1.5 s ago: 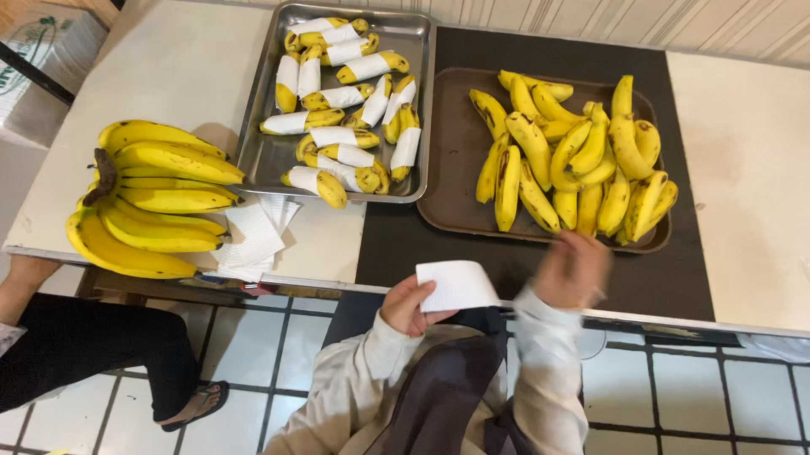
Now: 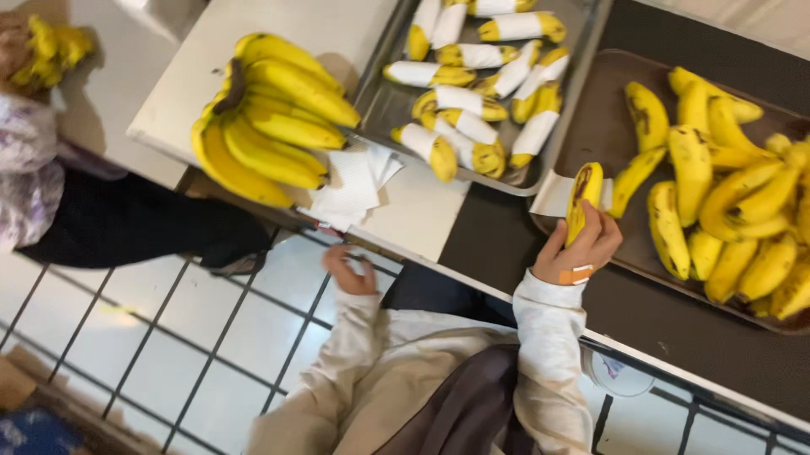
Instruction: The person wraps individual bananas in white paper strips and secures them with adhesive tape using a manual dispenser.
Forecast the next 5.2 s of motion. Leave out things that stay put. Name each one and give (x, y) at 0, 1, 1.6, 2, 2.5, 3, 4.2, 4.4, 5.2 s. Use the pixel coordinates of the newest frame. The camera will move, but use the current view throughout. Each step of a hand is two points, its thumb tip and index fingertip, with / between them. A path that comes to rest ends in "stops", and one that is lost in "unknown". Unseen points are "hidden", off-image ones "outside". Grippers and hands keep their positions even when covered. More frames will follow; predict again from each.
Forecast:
banana with a long dark scar: (583, 202) (596, 194) (603, 201) (598, 202) (599, 197) (600, 198) (491, 305) (504, 305) (530, 309)
white paper strip: (561, 196) (561, 196) (561, 196) (561, 196) (561, 196) (561, 196) (552, 209) (577, 202) (567, 318)
red tape dispenser: (330, 233) (346, 258) (305, 294) (442, 266) (477, 241) (488, 236) (520, 230) stops
left hand: (360, 259)/(351, 246) (347, 268)/(336, 260) (305, 341)/(290, 316) (430, 320)/(409, 272) (471, 293)/(438, 258) (479, 303)/(462, 245) (487, 304)/(499, 278) (500, 302)/(511, 267) (537, 340)/(536, 288)
right hand: (565, 217)/(586, 203) (569, 221)/(596, 196) (574, 227)/(599, 204) (572, 225)/(596, 203) (575, 222)/(599, 200) (570, 223)/(598, 201) (553, 201)/(554, 170) (601, 187)/(594, 179) (548, 328)/(563, 315)

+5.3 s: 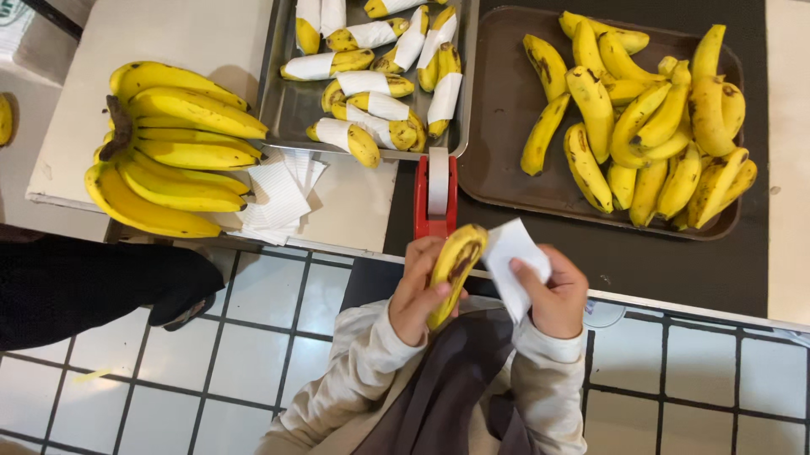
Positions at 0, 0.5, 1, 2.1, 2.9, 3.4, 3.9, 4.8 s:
banana with a long dark scar: (454, 274) (483, 277) (478, 273) (455, 247) (461, 243) (475, 235) (480, 241) (408, 262)
white paper strip: (515, 263) (492, 288) (484, 278) (451, 260) (458, 259) (473, 250) (477, 255) (409, 267)
left hand: (445, 286)/(455, 246) (478, 308)/(473, 255) (475, 309)/(459, 256) (428, 274)/(440, 242) (435, 269)/(441, 241) (449, 273)/(457, 233) (461, 263)/(457, 236) (406, 264)/(418, 239)
right hand: (512, 266)/(520, 257) (487, 280)/(483, 273) (487, 287)/(501, 263) (443, 284)/(446, 272) (447, 261)/(454, 259) (456, 259)/(463, 256) (470, 266)/(479, 258) (422, 305)/(425, 278)

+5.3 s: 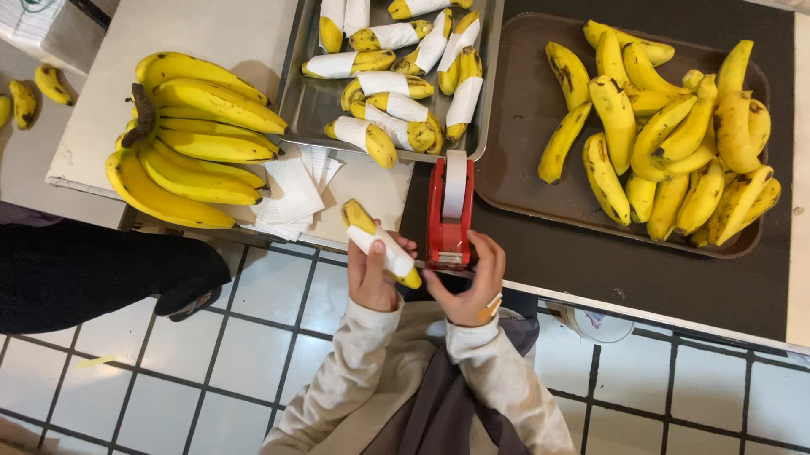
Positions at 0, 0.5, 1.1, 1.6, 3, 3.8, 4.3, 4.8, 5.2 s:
banana with a long dark scar: (381, 244) (421, 264) (430, 268) (427, 265) (433, 256) (431, 260) (404, 235) (407, 78) (398, 83)
white paper strip: (383, 249) (424, 269) (433, 275) (431, 273) (436, 263) (435, 270) (406, 237) (419, 80) (408, 85)
left hand: (376, 245)/(376, 223) (421, 263)/(424, 242) (435, 273)/(430, 250) (432, 271)/(429, 248) (449, 268)/(443, 251) (443, 275)/(444, 249) (387, 224)/(411, 211) (408, 92)/(424, 55) (409, 181)/(416, 122)
right hand: (428, 267)/(471, 233) (468, 273)/(479, 239) (474, 247)/(477, 261) (467, 282)/(467, 289) (460, 282)/(499, 234) (451, 286)/(479, 249) (528, 269)/(539, 256) (527, 243)/(536, 234) (530, 245)/(539, 237)

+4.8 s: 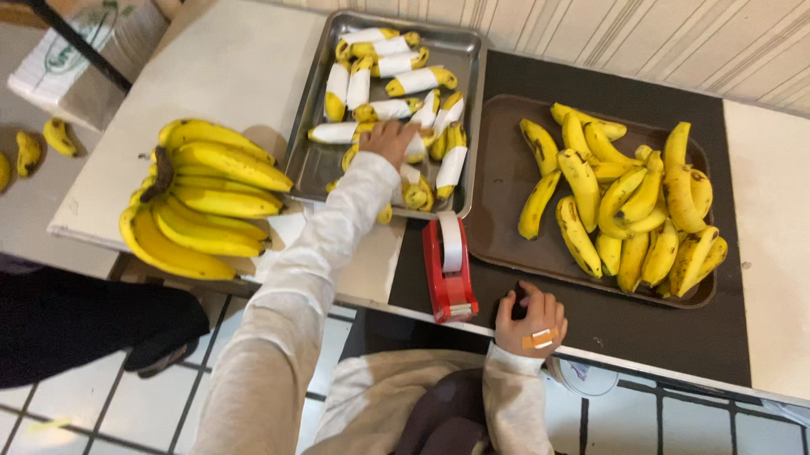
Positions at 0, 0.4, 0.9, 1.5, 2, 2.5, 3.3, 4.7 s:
small curved yellow banana: (538, 205) (538, 205) (538, 205) (538, 205) (523, 220) (314, 305) (287, 327) (444, 313)
white paper strip: hidden hidden hidden (297, 239) (297, 239) (297, 239) (315, 238) (492, 321)
paper-wrapped banana: (378, 209) (375, 199) (331, 173) (326, 154) stops
left hand: (403, 157)/(417, 128) (406, 237)/(412, 186) (382, 170)/(368, 140) (410, 287)/(402, 258) (403, 291)/(405, 271) (328, 295)/(323, 293) (303, 318)/(296, 316) (471, 340)/(457, 313)
right hand: (514, 295)/(522, 287) (516, 297)/(524, 289) (515, 299)/(522, 291) (540, 265)/(541, 254) (524, 236)/(532, 206) (345, 250)/(348, 249) (332, 241)/(338, 247) (511, 325)/(488, 314)

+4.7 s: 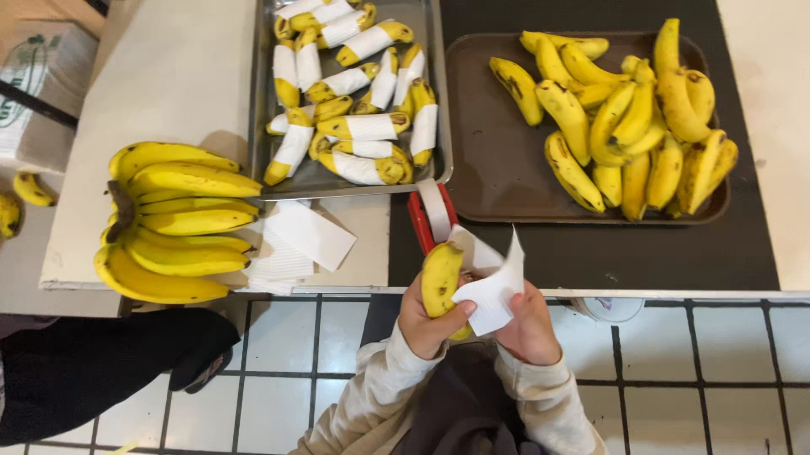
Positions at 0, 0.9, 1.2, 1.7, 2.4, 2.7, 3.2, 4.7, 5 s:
small curved yellow banana: (442, 287) (457, 268) (465, 265) (450, 261) (502, 290) (514, 290) (519, 301) (516, 312) (496, 313)
white paper strip: (492, 286) (575, 255) (498, 274) (468, 278) (471, 293) (483, 304) (489, 312) (488, 323) (475, 326)
left hand: (475, 308)/(457, 283) (458, 285)/(463, 258) (466, 287)/(460, 244) (455, 298)/(453, 246) (476, 329)/(437, 238) (483, 324)/(484, 270) (474, 319)/(475, 261) (481, 323)/(492, 265) (485, 335)/(495, 305)
right hand: (513, 286)/(488, 278) (566, 271)/(582, 271) (488, 289)/(490, 287) (485, 297)/(476, 275) (486, 335)/(487, 308) (501, 332)/(501, 289) (496, 338)/(490, 304) (501, 351)/(483, 322) (488, 357)/(448, 287)

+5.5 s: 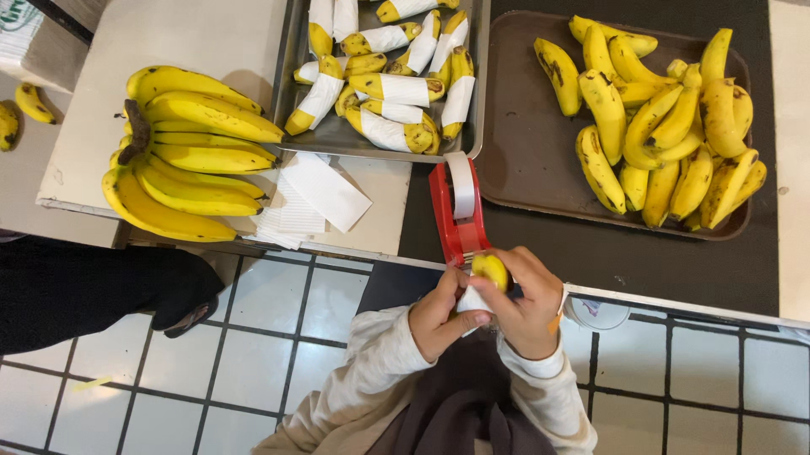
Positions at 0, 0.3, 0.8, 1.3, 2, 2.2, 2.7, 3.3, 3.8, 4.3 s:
small curved yellow banana: (485, 281) (453, 286) (431, 257) (431, 258) (426, 256) (426, 256) (448, 263) stops
white paper strip: (473, 302) (450, 301) (435, 269) (435, 267) (429, 266) (430, 268) (450, 273) (447, 270) stops
left hand: (488, 315)/(474, 293) (455, 311)/(456, 290) (439, 272)/(438, 262) (437, 269)/(435, 261) (429, 267)/(432, 257) (426, 270)/(435, 256) (447, 282)/(458, 261) (448, 282)/(451, 254) (443, 279)/(442, 250) (443, 273)/(453, 254)
right hand: (465, 281)/(481, 255) (517, 233)/(493, 236) (471, 244)/(465, 251) (474, 252)/(474, 260) (473, 275)/(472, 277) (483, 276)/(482, 276) (487, 299)/(481, 284) (465, 275)/(518, 231) (457, 269)/(500, 219) (466, 264)/(493, 243)

